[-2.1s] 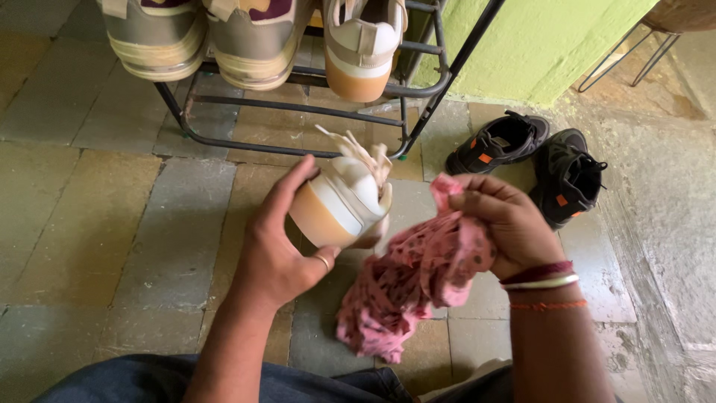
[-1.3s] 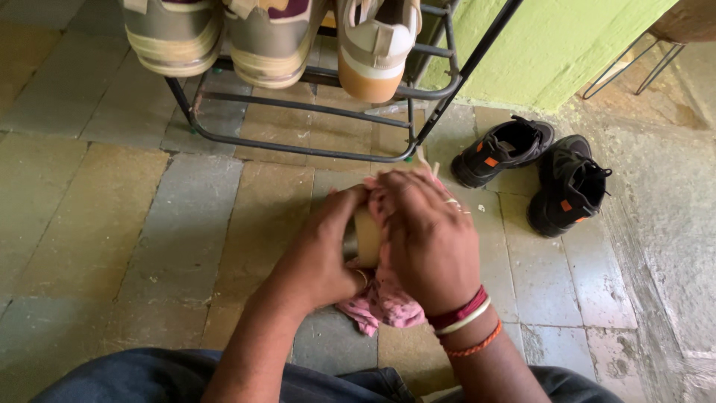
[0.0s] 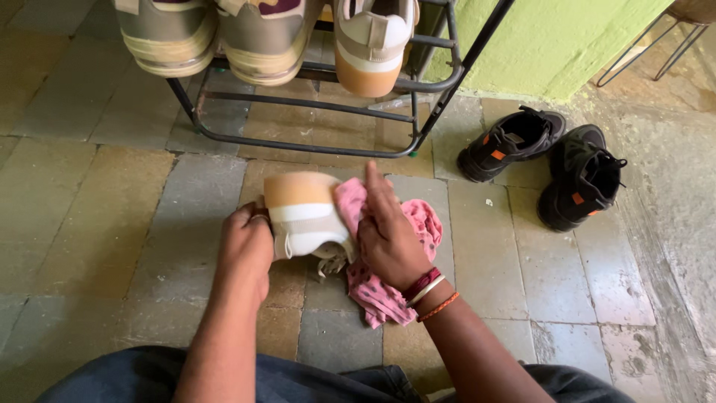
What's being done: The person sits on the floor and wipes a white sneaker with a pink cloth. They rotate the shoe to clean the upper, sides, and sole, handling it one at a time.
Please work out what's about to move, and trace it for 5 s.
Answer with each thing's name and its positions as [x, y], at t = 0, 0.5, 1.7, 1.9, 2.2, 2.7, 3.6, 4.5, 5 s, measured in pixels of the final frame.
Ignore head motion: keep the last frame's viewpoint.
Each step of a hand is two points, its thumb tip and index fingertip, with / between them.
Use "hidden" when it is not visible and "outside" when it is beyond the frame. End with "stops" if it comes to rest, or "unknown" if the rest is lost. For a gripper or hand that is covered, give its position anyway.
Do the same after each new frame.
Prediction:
white sneaker with tan sole: [313, 215] [319, 206] [341, 214] [331, 213] [332, 209] [333, 207] [335, 212] [340, 219] [335, 217]
pink dotted cloth: [380, 274] [380, 275] [379, 294] [370, 295] [361, 286] [367, 284] [372, 283] stops
left hand: [265, 209]/[274, 195] [327, 226]/[301, 199] [370, 242]/[320, 200] [353, 245]/[293, 191] [350, 237]/[313, 194] [352, 239]/[326, 197] [345, 241]/[337, 213] [328, 227]/[321, 211] [323, 226]/[319, 214]
right hand: [367, 217]/[370, 162] [353, 229]/[354, 204] [368, 227]/[349, 203] [351, 258]/[327, 211] [359, 253]/[338, 221] [352, 239]/[335, 216] [361, 241]/[354, 214] [376, 236]/[371, 226] [358, 248]/[348, 232]

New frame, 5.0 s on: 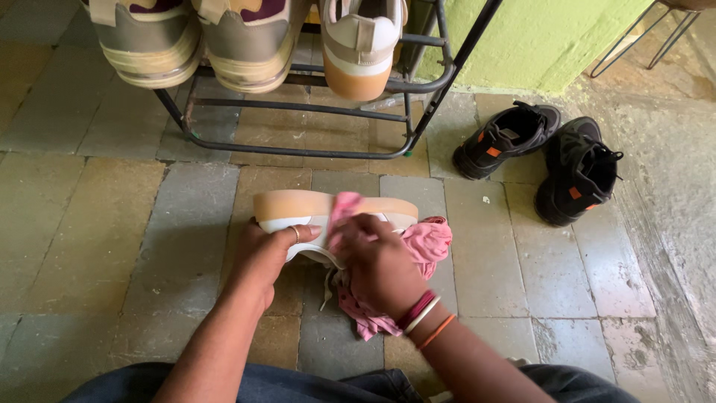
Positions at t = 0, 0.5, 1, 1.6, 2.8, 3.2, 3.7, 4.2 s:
white sneaker with tan sole: [324, 222] [332, 225] [330, 222] [338, 227] [361, 211] [359, 200] [362, 223] [362, 222]
pink dotted cloth: [369, 291] [376, 281] [370, 283] [375, 285] [398, 262] [383, 277] [384, 297] [383, 295]
left hand: [312, 231]/[308, 219] [311, 232]/[303, 218] [329, 244]/[319, 219] [326, 241]/[321, 220] [301, 225]/[315, 227] [296, 221]/[317, 223] [314, 230]/[336, 248] [318, 219]/[274, 207]
right hand: [349, 252]/[338, 236] [401, 229]/[390, 207] [360, 239]/[356, 206] [387, 219]/[387, 209] [468, 199]/[470, 188] [390, 226]/[379, 225] [375, 244]/[394, 254] [375, 242]/[384, 248]

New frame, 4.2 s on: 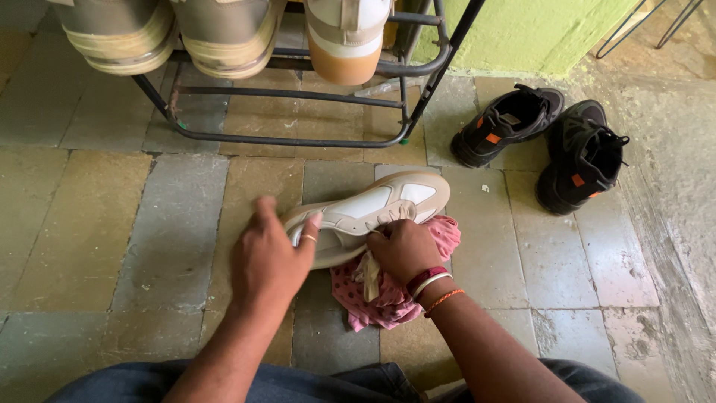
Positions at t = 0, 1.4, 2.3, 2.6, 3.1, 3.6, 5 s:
white sneaker with tan sole: [360, 216] [341, 246] [329, 247] [333, 243] [357, 224] [350, 228] [357, 208]
pink dotted cloth: [383, 291] [378, 285] [371, 283] [373, 283] [379, 278] [372, 285] [364, 289]
left hand: [313, 214]/[268, 201] [321, 223]/[320, 219] [304, 220]/[306, 234] [317, 219]/[288, 210] [320, 203]/[320, 191] [319, 202]/[316, 198] [321, 197]/[315, 194]
right hand: [374, 237]/[383, 242] [362, 238]/[348, 227] [349, 254]/[342, 224] [355, 244]/[348, 213] [386, 221]/[378, 196] [373, 234]/[368, 223] [363, 233]/[357, 224]

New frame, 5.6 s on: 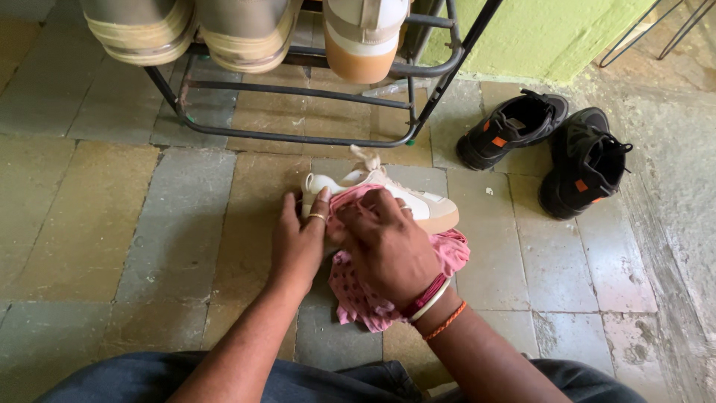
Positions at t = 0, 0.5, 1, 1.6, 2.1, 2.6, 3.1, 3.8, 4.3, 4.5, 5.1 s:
white sneaker with tan sole: [375, 196] [363, 209] [378, 198] [378, 199] [370, 202] [383, 198] [361, 209] [359, 209] [361, 214] [357, 213] [381, 202]
left hand: [325, 193]/[314, 193] [332, 199]/[321, 198] [334, 201]/[322, 200] [343, 203]/[325, 206] [346, 202]/[330, 199] [335, 198]/[324, 199] [325, 198]/[316, 199] [342, 214]/[315, 196] [353, 245]/[298, 190] [350, 246]/[322, 197] [347, 242]/[324, 199]
right hand: [347, 242]/[341, 216] [374, 236]/[362, 224] [352, 225]/[352, 218] [355, 226]/[361, 223] [369, 220]/[375, 219] [361, 233]/[352, 215] [370, 225]/[362, 218] [401, 219]/[390, 206] [406, 215]/[396, 188] [387, 216]/[378, 191] [359, 227]/[349, 205]

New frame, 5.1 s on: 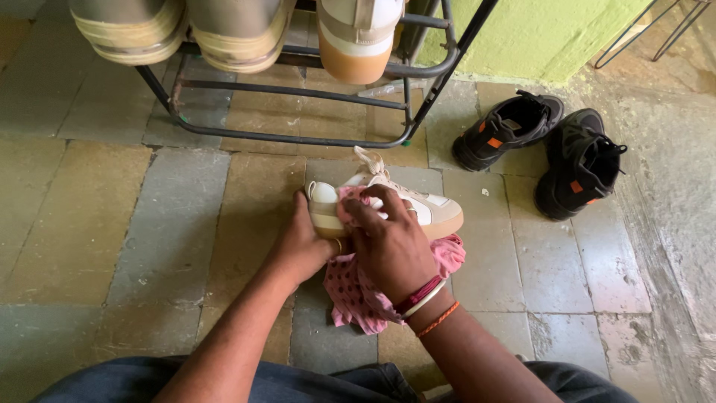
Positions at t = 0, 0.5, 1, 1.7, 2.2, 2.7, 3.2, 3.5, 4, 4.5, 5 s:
white sneaker with tan sole: [380, 201] [362, 220] [363, 211] [340, 189] [369, 218] [351, 207] [331, 205] [327, 199] [332, 184] [336, 191] [335, 184]
pink dotted cloth: [364, 285] [380, 282] [370, 286] [402, 265] [371, 286] [384, 271] [366, 280] [362, 283] [357, 285] [368, 277] [358, 285]
left hand: [346, 242]/[323, 198] [356, 258]/[324, 185] [363, 244]/[327, 198] [337, 232]/[318, 151] [351, 258]/[355, 165] [294, 245]/[346, 194] [283, 214]/[278, 178] [289, 223]/[302, 192] [319, 195]/[299, 183] [320, 198]/[305, 188] [318, 201]/[300, 185]
right hand: [359, 227]/[349, 205] [406, 204]/[407, 198] [379, 222]/[374, 200] [426, 201]/[428, 180] [388, 209]/[375, 188] [427, 196]/[410, 177] [372, 215]/[367, 192] [355, 233]/[347, 205] [347, 239]/[329, 224] [375, 208]/[368, 193] [344, 235]/[330, 221]

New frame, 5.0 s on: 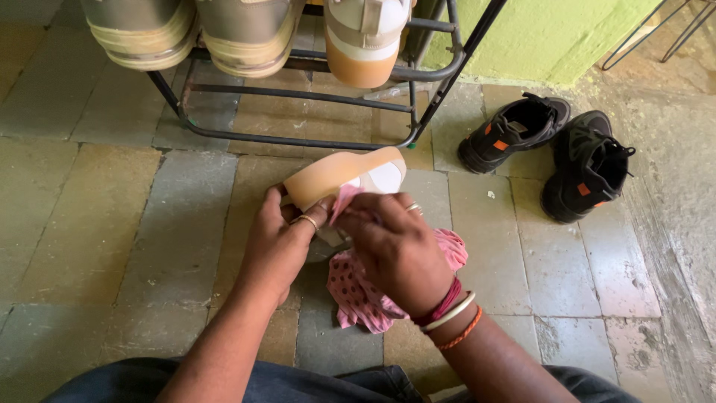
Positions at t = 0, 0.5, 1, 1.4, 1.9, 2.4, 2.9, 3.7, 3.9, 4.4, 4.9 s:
white sneaker with tan sole: [341, 186] [337, 201] [354, 222] [356, 222] [353, 218] [352, 217] [344, 213] [350, 220] [350, 218] [354, 216] [349, 219]
pink dotted cloth: [364, 285] [376, 282] [389, 275] [384, 285] [387, 277] [384, 281] [377, 285] [384, 278] [381, 284] [388, 277] [380, 285]
left hand: [324, 203]/[306, 187] [342, 213]/[302, 198] [344, 229]/[319, 199] [344, 235]/[316, 199] [331, 228]/[311, 199] [341, 226]/[331, 202] [343, 226]/[311, 192] [346, 230]/[318, 197] [344, 226]/[316, 197] [334, 219]/[325, 205] [333, 223]/[316, 201]
right hand: [350, 236]/[336, 222] [370, 225]/[365, 214] [433, 194]/[430, 185] [387, 215]/[381, 201] [429, 203]/[427, 203] [417, 217]/[416, 183] [366, 230]/[361, 207] [408, 211]/[408, 197] [375, 216]/[380, 215] [412, 200]/[417, 196] [379, 223]/[373, 210]

